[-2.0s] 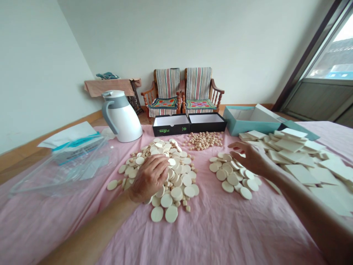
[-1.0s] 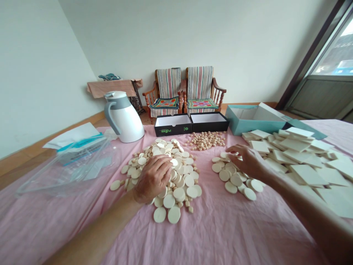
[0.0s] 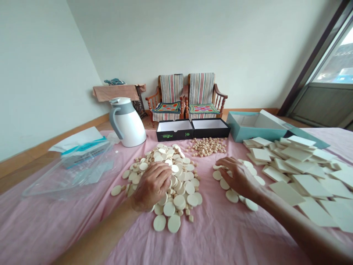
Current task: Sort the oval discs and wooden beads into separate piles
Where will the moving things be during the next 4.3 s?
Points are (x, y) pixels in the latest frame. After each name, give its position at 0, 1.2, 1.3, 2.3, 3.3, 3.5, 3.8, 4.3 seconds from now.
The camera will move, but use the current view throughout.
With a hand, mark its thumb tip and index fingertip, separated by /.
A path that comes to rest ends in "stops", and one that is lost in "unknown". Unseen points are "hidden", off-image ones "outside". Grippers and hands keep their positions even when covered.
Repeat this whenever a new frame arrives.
pale wooden disc: hidden (174, 148) (174, 148) (232, 162) (229, 161) hidden hidden hidden
small wooden bead: hidden hidden hidden hidden hidden hidden (182, 150) (194, 140)
left hand: (168, 177)/(174, 175) (162, 174)/(170, 169) (161, 174)/(169, 169) (166, 177)/(173, 173) (154, 180)/(160, 176) (153, 177)/(158, 174) (151, 177)/(158, 174) (150, 176)/(157, 173)
right hand: (222, 170)/(216, 168) (176, 147)/(174, 149) (177, 148)/(175, 149) (229, 154)/(227, 159) (234, 159)/(235, 162) (214, 150)/(210, 152) (186, 149)/(180, 152) (195, 141)/(191, 141)

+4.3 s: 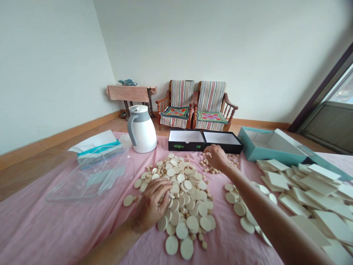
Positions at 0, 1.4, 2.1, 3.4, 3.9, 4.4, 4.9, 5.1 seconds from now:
pale wooden disc: hidden hidden hidden (205, 179) (240, 188) hidden hidden hidden
small wooden bead: hidden hidden hidden hidden hidden (210, 196) (229, 162) (228, 162)
right hand: (209, 156)/(204, 155) (213, 170)/(206, 171) (212, 178)/(206, 174) (206, 179)/(201, 177) (243, 185)/(238, 187) (216, 199)/(211, 198) (233, 165)/(229, 164) (231, 164)/(227, 165)

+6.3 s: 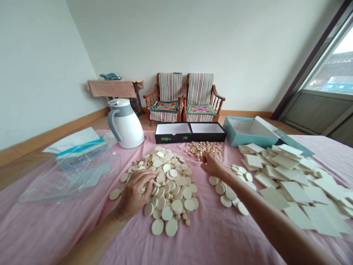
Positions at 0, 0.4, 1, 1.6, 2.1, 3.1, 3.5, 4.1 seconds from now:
small wooden bead: hidden (188, 164) (207, 152) hidden hidden hidden hidden hidden
left hand: (151, 181)/(156, 178) (151, 181)/(156, 178) (151, 181)/(156, 178) (150, 181)/(156, 179) (150, 182)/(155, 178) (151, 182)/(157, 178) (152, 181)/(157, 176) (171, 194)/(176, 189)
right hand: (206, 164)/(204, 162) (192, 166)/(187, 165) (208, 156)/(206, 157) (207, 162)/(204, 161) (187, 170)/(185, 166) (221, 161)/(218, 162) (216, 164)/(213, 164) (205, 191)/(198, 187)

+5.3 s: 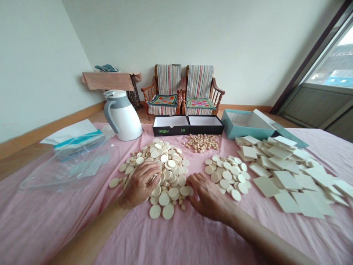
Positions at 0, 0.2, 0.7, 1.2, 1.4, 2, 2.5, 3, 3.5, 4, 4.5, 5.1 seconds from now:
pale wooden disc: (186, 191) (200, 182) hidden hidden hidden hidden hidden hidden hidden hidden hidden hidden
pale wooden disc: hidden hidden hidden hidden hidden (185, 163) (185, 163) (185, 163) (185, 162) (216, 167) hidden hidden
pale wooden disc: hidden hidden hidden hidden hidden (183, 171) (183, 171) (183, 171) (183, 171) (183, 171) (183, 171) (210, 169)
right hand: (195, 197)/(190, 190) (205, 187)/(198, 178) (203, 185)/(196, 180) (195, 201)/(189, 198) (194, 200)/(186, 195) (202, 178)/(198, 174) (198, 165)/(195, 166) (195, 158)/(190, 156) (188, 165)/(185, 162) (221, 171)/(215, 167) (198, 180)/(191, 174) (210, 171)/(206, 169)

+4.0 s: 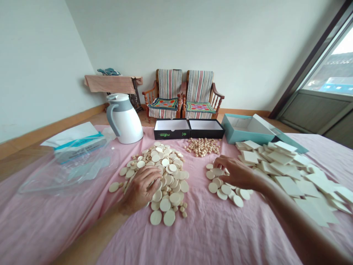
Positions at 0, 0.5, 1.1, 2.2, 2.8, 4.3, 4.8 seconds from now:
pale wooden disc: (184, 174) (184, 174) (212, 173) hidden hidden hidden hidden
small wooden bead: hidden (185, 205) (185, 205) (185, 205) (207, 153) hidden hidden
right hand: (223, 176)/(217, 172) (200, 185)/(193, 179) (212, 176)/(208, 173) (194, 203)/(190, 203) (210, 155)/(207, 155) (207, 163)/(202, 162) (191, 191)/(190, 191)

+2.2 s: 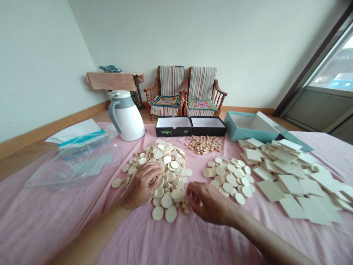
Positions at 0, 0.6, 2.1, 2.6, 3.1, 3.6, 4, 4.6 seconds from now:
small wooden bead: (187, 201) (209, 150) hidden hidden hidden hidden hidden hidden
small wooden bead: hidden hidden (191, 189) (191, 188) (203, 149) hidden hidden hidden
small wooden bead: hidden hidden (185, 196) (185, 196) (185, 196) (186, 195) (203, 149) hidden
right hand: (195, 200)/(191, 199) (212, 153)/(209, 152) (208, 161)/(204, 159) (193, 188)/(191, 188) (204, 153)/(202, 151) (193, 192)/(190, 191) (203, 153)/(201, 151) (187, 202)/(176, 195)

